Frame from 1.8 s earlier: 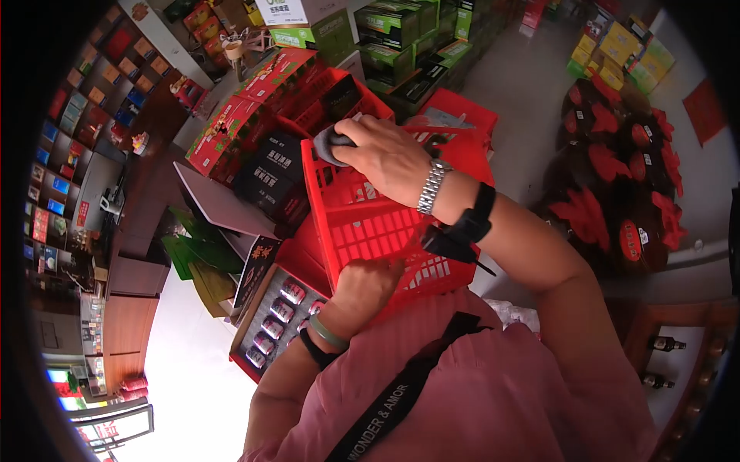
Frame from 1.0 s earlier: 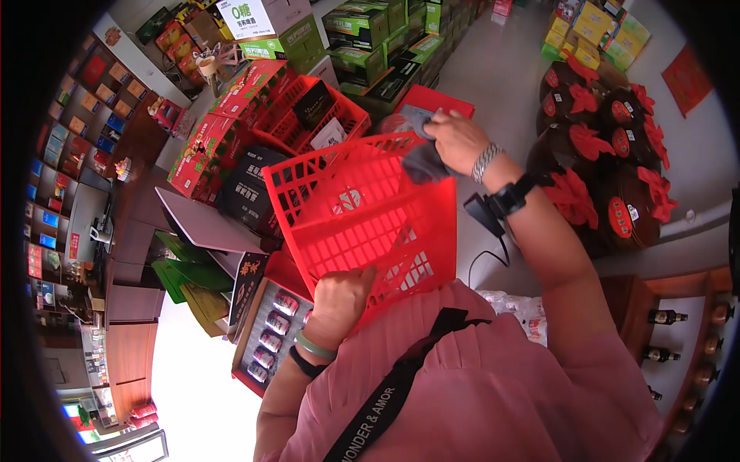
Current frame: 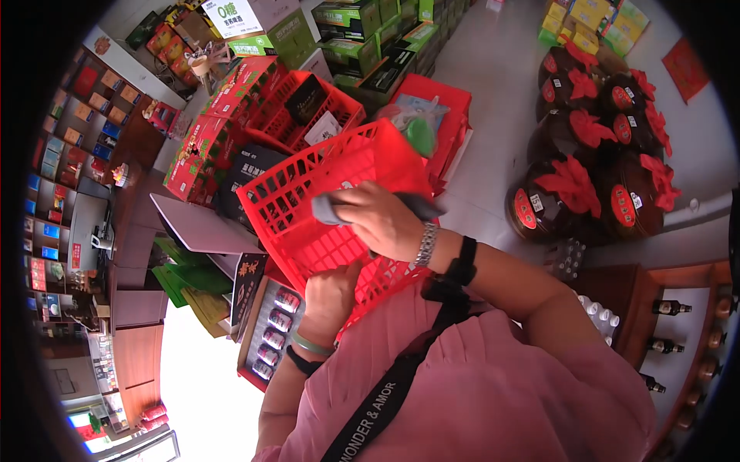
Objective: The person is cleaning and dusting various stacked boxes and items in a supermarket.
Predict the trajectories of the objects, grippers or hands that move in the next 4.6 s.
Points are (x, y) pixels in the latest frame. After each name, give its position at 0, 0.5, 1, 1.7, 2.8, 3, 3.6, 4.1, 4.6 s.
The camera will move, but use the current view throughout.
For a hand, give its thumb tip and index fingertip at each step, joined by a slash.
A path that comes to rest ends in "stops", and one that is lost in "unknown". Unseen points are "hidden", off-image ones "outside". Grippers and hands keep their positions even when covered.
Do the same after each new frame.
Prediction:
empty red plastic basket: (345, 222) (336, 222) (319, 194) (244, 167) (235, 166) (234, 165) (232, 164) (233, 169) (246, 194)
gray cleaning cloth: (341, 208) (403, 207) (438, 194) (454, 223) (439, 241) (434, 250) (430, 261) (416, 242) (387, 174)
left hand: (348, 281)/(357, 266) (330, 283)/(339, 266) (290, 224)/(299, 212) (230, 181)/(229, 179) (224, 187)/(225, 186) (223, 184)/(225, 184) (218, 183)/(221, 185) (236, 171)/(225, 154) (317, 273)/(309, 254)
right hand: (355, 223)/(331, 213) (418, 184)/(405, 177) (465, 176)/(459, 159) (470, 203)/(466, 191) (449, 223)/(444, 211) (444, 232)/(438, 220) (440, 244)/(435, 230) (423, 222)/(418, 212) (382, 157)/(384, 149)

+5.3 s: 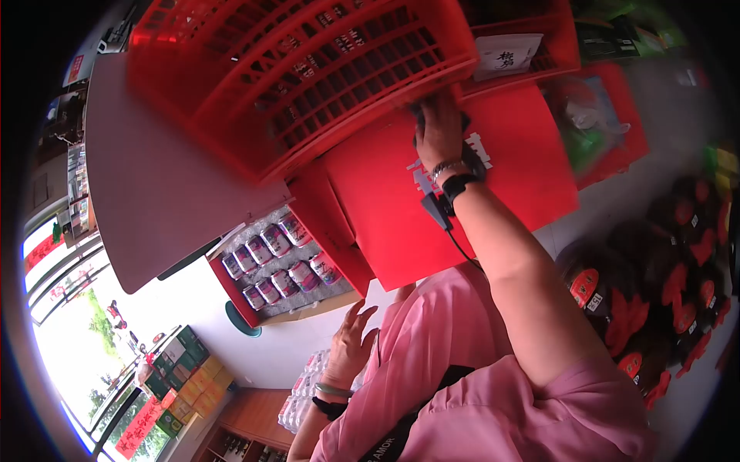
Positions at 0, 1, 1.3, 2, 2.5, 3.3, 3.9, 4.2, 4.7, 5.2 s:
gray cleaning cloth: (437, 118) (455, 200) (405, 184) (555, 182) (487, 249) (573, 343) (590, 333) (599, 338) (603, 351) (673, 335)
left hand: (376, 332)/(375, 309) (353, 343)/(353, 325) (358, 345)/(360, 327) (387, 333)/(393, 314) (418, 334)/(428, 311) (356, 325)/(356, 310) (388, 316)/(390, 301) (502, 301)/(509, 279) (632, 271)/(638, 255) (655, 229)/(656, 220)
right hand: (418, 126)/(421, 103) (453, 219)/(439, 200) (383, 194)/(374, 177) (541, 187)/(547, 169) (485, 269)/(472, 264) (585, 330)/(594, 321) (612, 317)/(607, 314) (620, 325)/(612, 325) (622, 344)/(613, 340) (680, 335)/(681, 327)

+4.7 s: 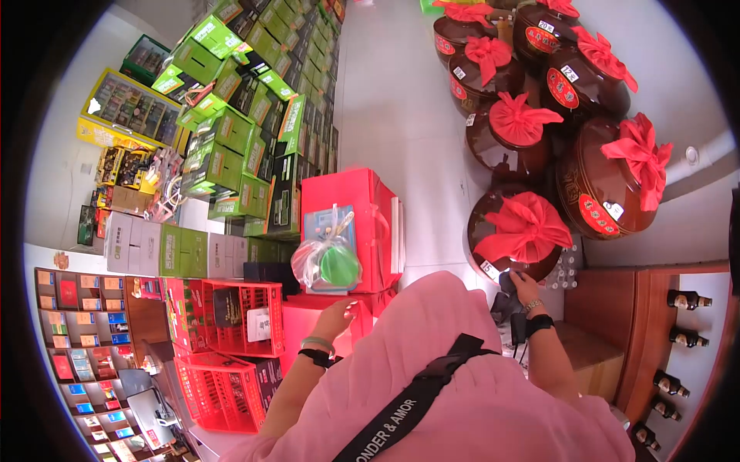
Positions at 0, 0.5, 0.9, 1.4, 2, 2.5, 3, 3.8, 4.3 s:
gray cleaning cloth: (508, 298) (485, 209) (408, 103) (356, 41) (334, 28) (285, 17) outside (210, 11) (218, 2)
left hand: (355, 315)/(354, 299) (349, 265)/(351, 253) (335, 184)/(335, 175) (351, 46)/(351, 44) (305, 27)/(312, 26) (294, 19)/(292, 13) (228, 21)/(219, 17) (213, 9)/(213, 7) (211, 11)/(209, 10)
right hand: (510, 270)/(512, 274) (489, 193)/(489, 181) (405, 92)/(405, 82) (357, 32)/(351, 31) (356, 25)/(356, 25) (288, 13)/(286, 19) outside (208, 13)/(203, 16) (221, 1)/(217, 4)

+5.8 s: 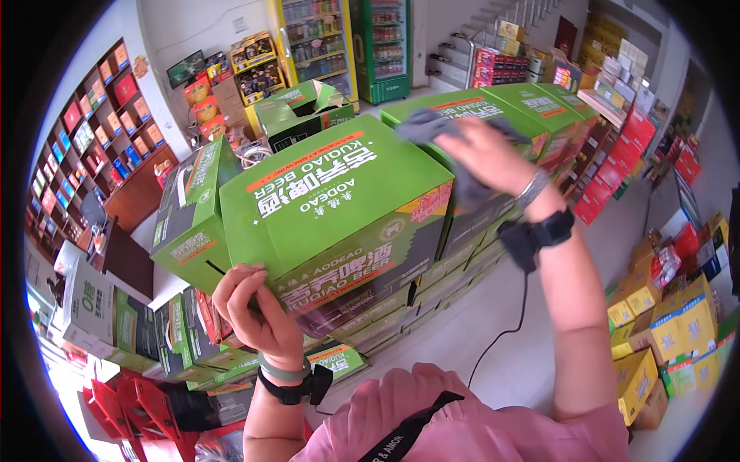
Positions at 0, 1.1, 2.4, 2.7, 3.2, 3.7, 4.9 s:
gray cleaning cloth: (445, 139) (495, 147) (570, 109) (532, 86) (552, 115) (595, 109) (588, 109)
left hand: (254, 286)/(256, 274) (270, 290)/(245, 270) (483, 196)/(488, 178) (475, 198)/(481, 190) (512, 168)/(511, 156) (568, 128)/(566, 113) (568, 122)/(561, 115)
right hand: (438, 139)/(435, 136) (501, 168)/(501, 142) (570, 107)/(568, 104) (533, 94)/(529, 86) (562, 133)/(555, 117) (600, 117)/(597, 108) (593, 114)/(589, 105)

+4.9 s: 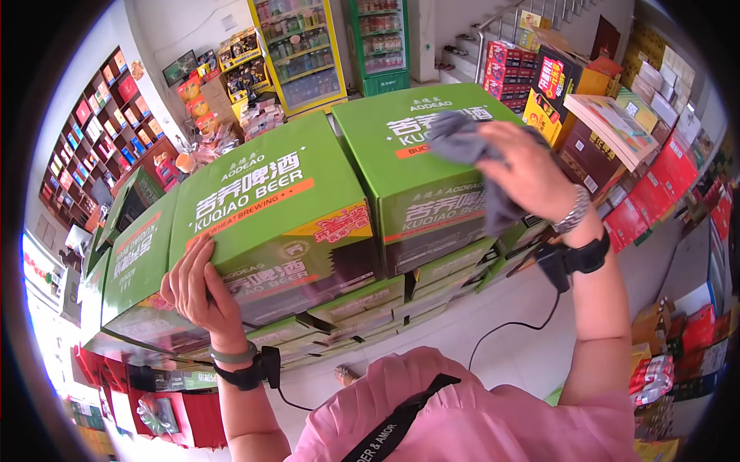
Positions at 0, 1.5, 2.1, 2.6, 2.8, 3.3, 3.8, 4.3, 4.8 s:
gray cleaning cloth: (468, 148) (419, 251) (392, 289) (360, 301) (312, 322) (248, 347) (218, 357) (385, 300) (404, 289)
left hand: (205, 263)/(208, 241) (207, 264)/(211, 240) (208, 260)/(212, 243) (221, 321)/(206, 306) (255, 388)/(250, 373) outside outside (287, 450)/(284, 443) (316, 435)/(314, 427)
right hand: (483, 160)/(477, 132) (424, 267)/(417, 262) (398, 312)/(390, 292) (377, 316)/(356, 307) (335, 331)/(311, 326) (266, 354)/(245, 349) (237, 366)/(220, 361) (401, 312)/(384, 293) (421, 299)/(403, 286)

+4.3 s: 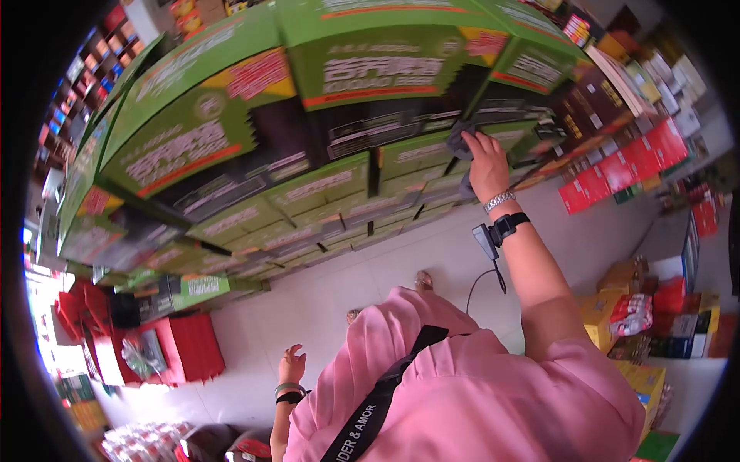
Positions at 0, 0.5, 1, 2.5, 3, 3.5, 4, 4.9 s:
gray cleaning cloth: (464, 142) (480, 136) (550, 199) (569, 141) (551, 115) (538, 122) (554, 126) (563, 136)
left hand: (305, 355)/(301, 346) (344, 327)/(341, 317) (405, 279)/(403, 267) (529, 162)/(531, 153) (545, 161)/(542, 149) (555, 149)/(553, 139) (557, 151)/(555, 141) (543, 172)/(537, 160)
right hand: (477, 156)/(466, 134) (491, 148)/(481, 132) (556, 197)/(552, 186) (575, 138)/(578, 135) (550, 118)/(552, 111) (547, 130)/(539, 123) (559, 137)/(552, 129) (567, 145)/(562, 135)

